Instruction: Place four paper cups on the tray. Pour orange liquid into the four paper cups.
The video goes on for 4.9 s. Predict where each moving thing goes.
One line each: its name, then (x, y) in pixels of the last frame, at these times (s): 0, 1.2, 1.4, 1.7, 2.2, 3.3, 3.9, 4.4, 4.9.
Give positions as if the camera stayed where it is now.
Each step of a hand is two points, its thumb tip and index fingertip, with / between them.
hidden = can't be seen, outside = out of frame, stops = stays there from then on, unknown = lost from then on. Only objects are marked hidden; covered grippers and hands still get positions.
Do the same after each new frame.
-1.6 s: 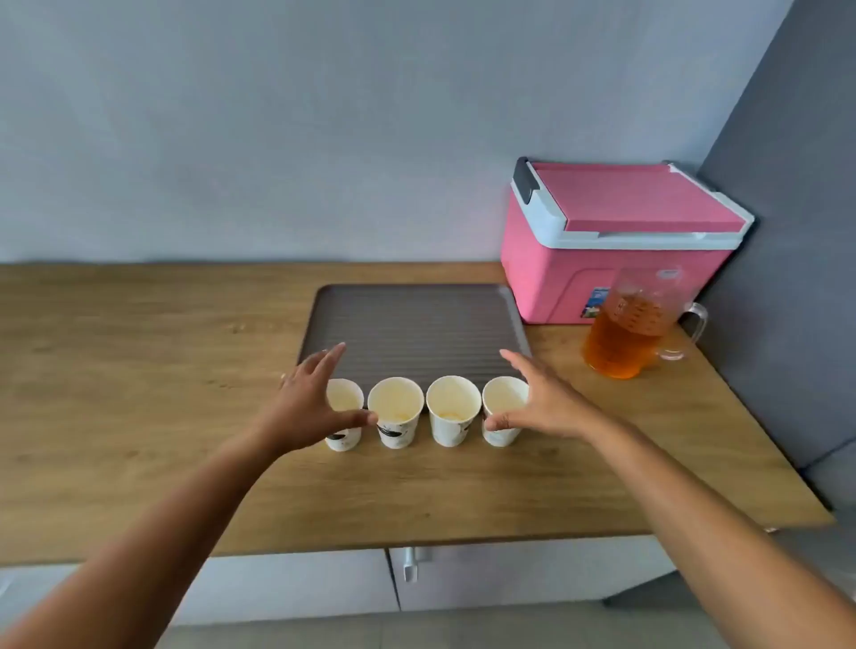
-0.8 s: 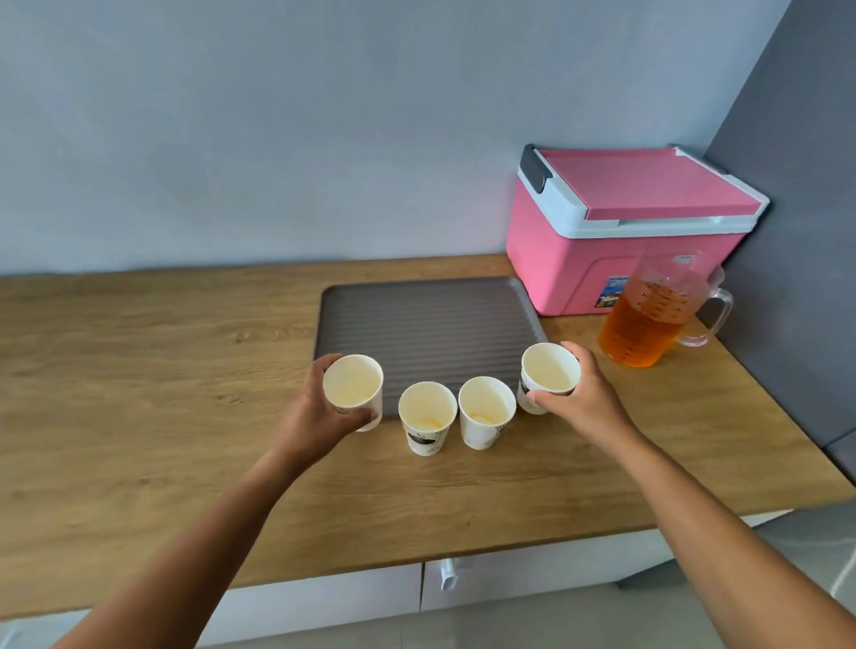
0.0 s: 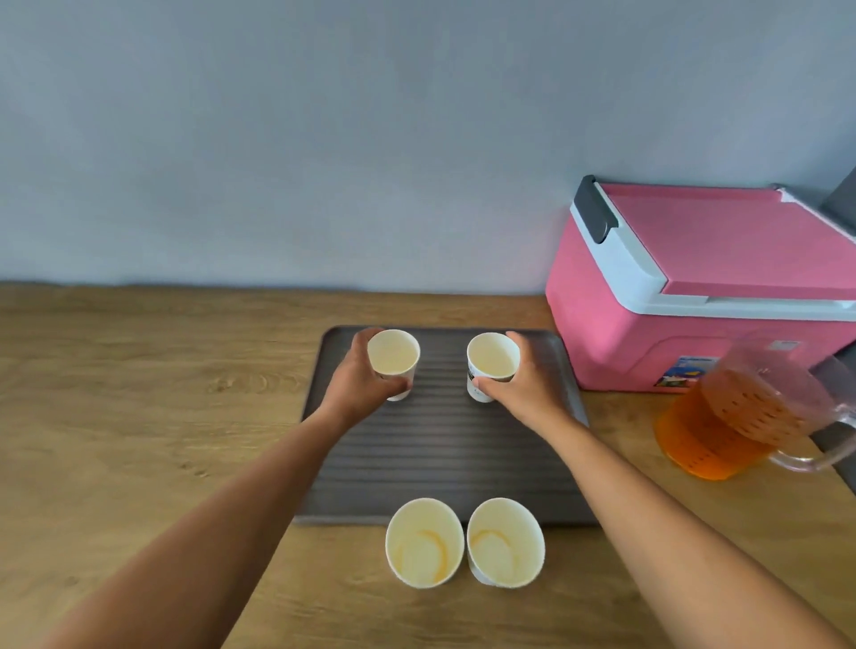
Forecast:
white paper cup: (425, 543) (425, 543) (425, 543) (426, 542) (382, 449) (394, 432) stops
white paper cup: (504, 543) (504, 543) (504, 543) (504, 541) (496, 444) (488, 435) stops
left hand: (412, 381)/(382, 333) (415, 535)/(393, 439) (449, 629)/(411, 472) (437, 597)/(421, 504) (404, 480)/(380, 417) (448, 436)/(438, 388) (719, 401)/(687, 373) (787, 340)/(763, 344) (778, 350)/(788, 347)
right hand: (472, 383)/(501, 337) (505, 510)/(512, 435) (494, 608)/(514, 467) (487, 597)/(513, 482) (483, 472)/(501, 411) (587, 457)/(595, 435) outside outside/(824, 393) (843, 407)/(812, 388)

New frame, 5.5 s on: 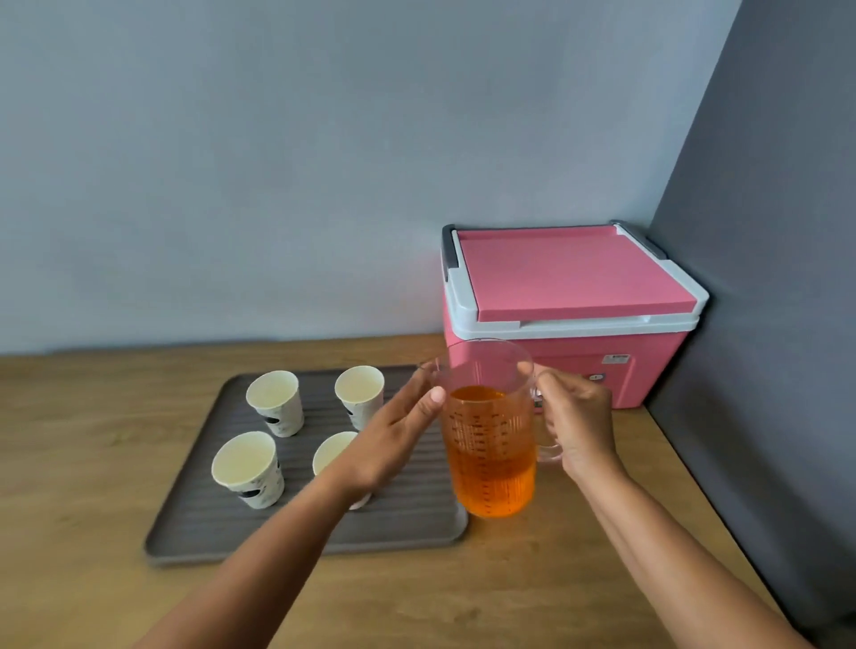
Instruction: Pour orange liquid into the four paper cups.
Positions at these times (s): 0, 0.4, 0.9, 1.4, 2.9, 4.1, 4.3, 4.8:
white paper cup: (340, 462) (340, 462) (344, 466) (332, 434) (342, 450) stops
clear measuring pitcher: (490, 431) (441, 434) (437, 442) (442, 440) (444, 442) stops
left hand: (446, 388)/(445, 359) (375, 490)/(324, 393) (360, 493)/(333, 438) (346, 463)/(319, 410) (351, 480)/(329, 424) stops
right hand: (540, 373)/(525, 375) (477, 367)/(471, 381) (454, 379)/(459, 391) (444, 370)/(427, 379) (416, 377)/(416, 400) (412, 378)/(434, 407) (411, 377)/(436, 407) (406, 378)/(429, 401)

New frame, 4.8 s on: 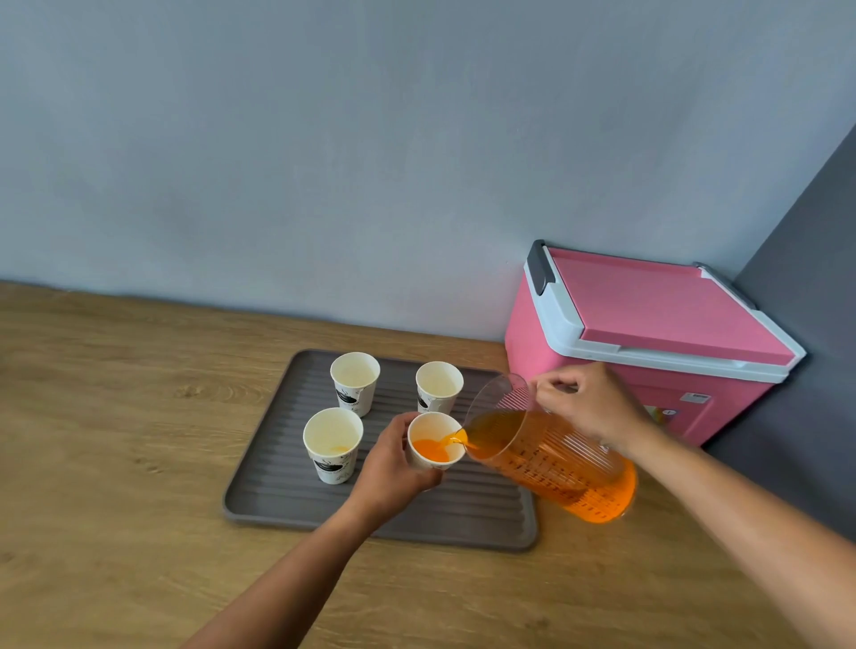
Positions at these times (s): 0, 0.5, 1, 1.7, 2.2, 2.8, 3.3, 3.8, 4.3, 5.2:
white paper cup: (436, 444) (436, 448) (436, 448) (437, 451) (437, 452) (438, 455) (435, 452) (429, 448) (426, 449) (421, 457)
clear measuring pitcher: (548, 448) (547, 448) (548, 445) (548, 445) (550, 447) (549, 450) (545, 454) (538, 455) (523, 447) (491, 434)
left hand: (446, 475)/(428, 417) (448, 475)/(426, 418) (448, 477)/(426, 419) (450, 477)/(427, 423) (450, 479)/(429, 424) (451, 481)/(428, 426) (449, 479)/(426, 425) (442, 476)/(421, 424) (445, 480)/(406, 408) (365, 463)/(319, 410)
right hand: (533, 383)/(540, 408) (535, 383)/(543, 409) (531, 379)/(544, 413) (534, 381)/(557, 408) (534, 382)/(547, 409) (533, 387)/(546, 415) (537, 391)/(539, 413) (557, 383)/(550, 385) (544, 373)/(539, 391) (499, 355)/(491, 359)

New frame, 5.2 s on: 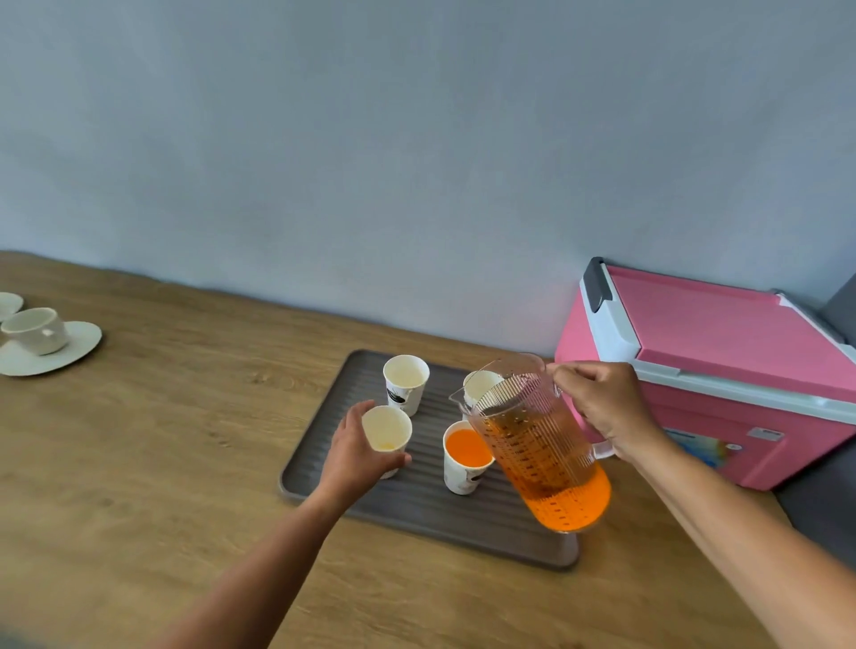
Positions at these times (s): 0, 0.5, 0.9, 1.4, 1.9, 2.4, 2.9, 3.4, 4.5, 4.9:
white paper cup: (387, 438) (413, 402) (417, 413) (417, 417) (417, 418) (416, 419) (416, 422) stops
clear measuring pitcher: (536, 444) (537, 425) stops
left hand: (410, 460)/(371, 405) (440, 430)/(407, 364) (439, 443)/(409, 382) (438, 447)/(409, 387) (438, 447)/(408, 387) (437, 448)/(409, 390) stops
right hand: (549, 367)/(540, 370) (544, 348)/(534, 347) (523, 352)/(521, 368) (508, 352)/(506, 361) (504, 352)/(504, 355) (501, 355)/(500, 364) (497, 356)/(500, 368) stops

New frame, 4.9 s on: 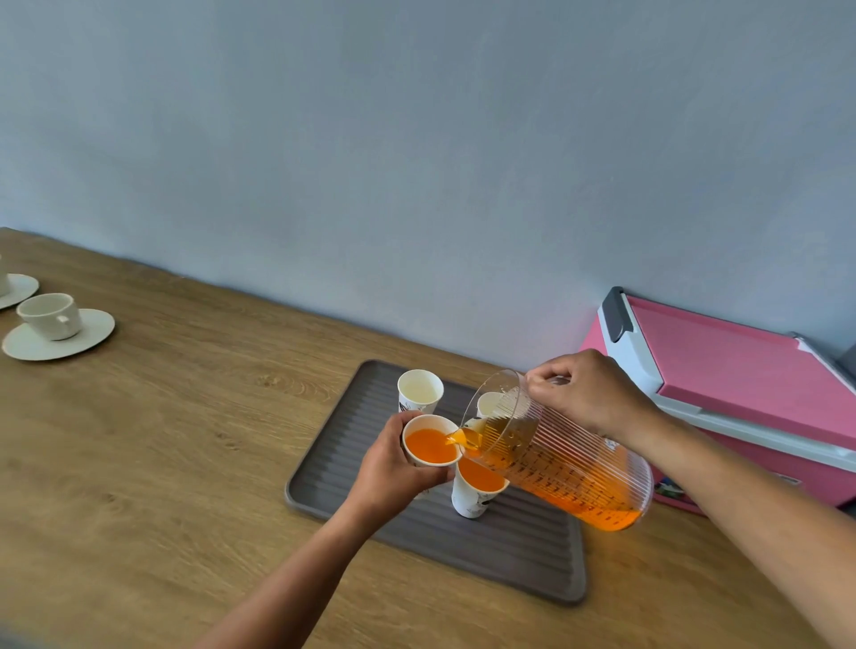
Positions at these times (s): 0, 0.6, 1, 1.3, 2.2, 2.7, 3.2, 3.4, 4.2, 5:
white paper cup: (420, 392) (420, 392) (420, 392) (420, 392) (420, 392) (420, 392) (422, 389) (424, 383) (472, 366) (479, 388)
white paper cup: (432, 447) (427, 452) (427, 446) (430, 438) (414, 453) (414, 443) stops
clear measuring pitcher: (556, 452) (554, 453) (549, 453) (547, 456) (564, 454) (565, 456) (569, 450) (570, 447) (589, 409) (604, 416)
left hand: (456, 471)/(425, 412) (455, 473)/(422, 417) (454, 468)/(420, 410) (446, 463)/(417, 405) (433, 489)/(403, 420) (424, 406)/(394, 365) (432, 420)/(419, 375) (435, 412)/(417, 368) (484, 408)/(473, 351) (492, 430)/(475, 369)
right hand: (521, 379)/(522, 392) (522, 378)/(520, 390) (529, 378)/(527, 389) (554, 375)/(545, 378) (586, 372)/(578, 387) (586, 376)/(582, 395) (595, 372)/(596, 400) (595, 369)/(590, 397) (581, 328)/(576, 338) (572, 340)/(578, 362)

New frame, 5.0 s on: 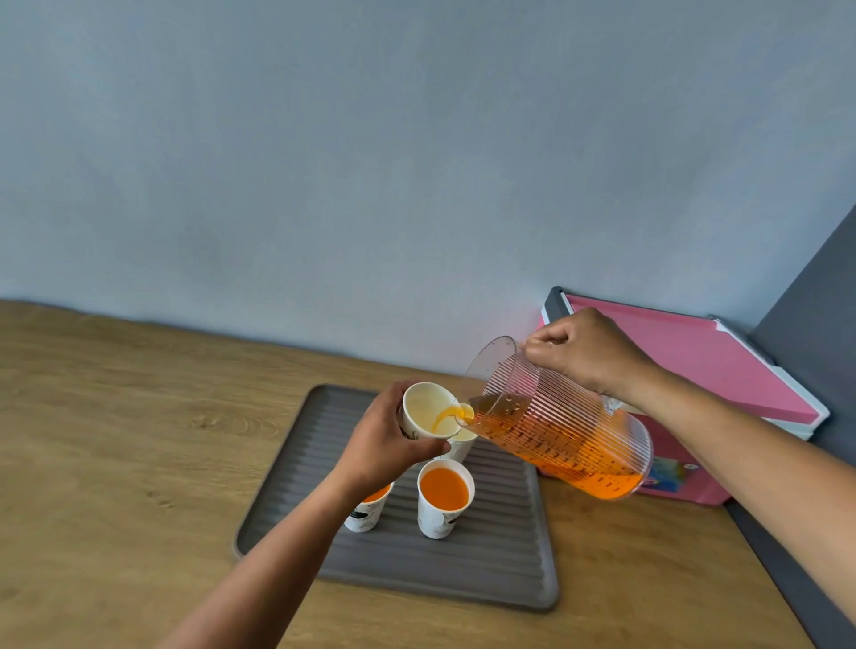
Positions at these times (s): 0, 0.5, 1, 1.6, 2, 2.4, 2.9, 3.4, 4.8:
right hand: (518, 348)/(526, 370) (520, 349)/(538, 381) (514, 348)/(527, 372) (513, 350)/(518, 368) (513, 348)/(514, 359) (513, 347)/(512, 354) (513, 344)/(511, 350) stops

